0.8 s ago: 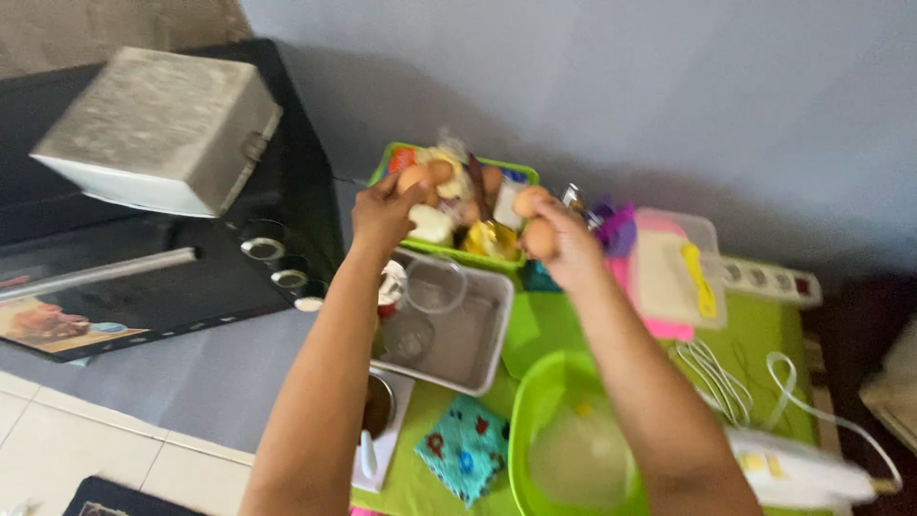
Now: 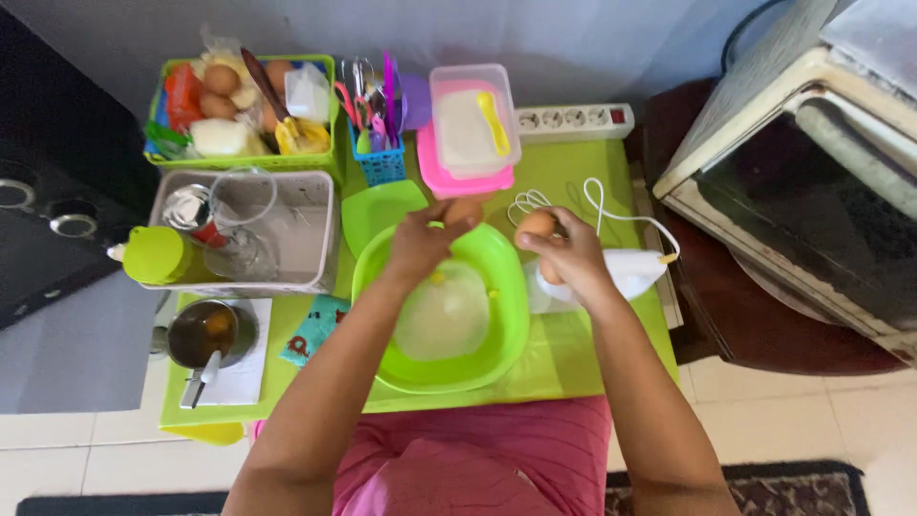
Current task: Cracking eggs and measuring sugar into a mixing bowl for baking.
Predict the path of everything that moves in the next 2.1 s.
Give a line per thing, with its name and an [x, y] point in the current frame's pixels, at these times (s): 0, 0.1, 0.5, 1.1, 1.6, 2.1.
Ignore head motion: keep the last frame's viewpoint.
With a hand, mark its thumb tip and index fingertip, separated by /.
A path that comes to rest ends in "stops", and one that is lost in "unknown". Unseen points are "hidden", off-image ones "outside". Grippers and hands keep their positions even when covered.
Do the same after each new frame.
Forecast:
pair of brown eggs: [461, 214] [437, 210] [382, 303] [395, 292] [363, 306] [342, 298]
pair of brown eggs: [542, 239] [528, 238] [472, 356] [475, 364] [379, 304] hidden
left hand: [469, 229]/[450, 208] [446, 224]/[425, 202] [383, 315]/[372, 293] [388, 276]/[387, 277] [364, 312]/[356, 304] [355, 302]/[333, 289]
right hand: [517, 241]/[535, 211] [507, 242]/[522, 211] [459, 378]/[457, 328] [464, 387]/[463, 347] [373, 322]/[380, 288] [367, 286]/[373, 295]

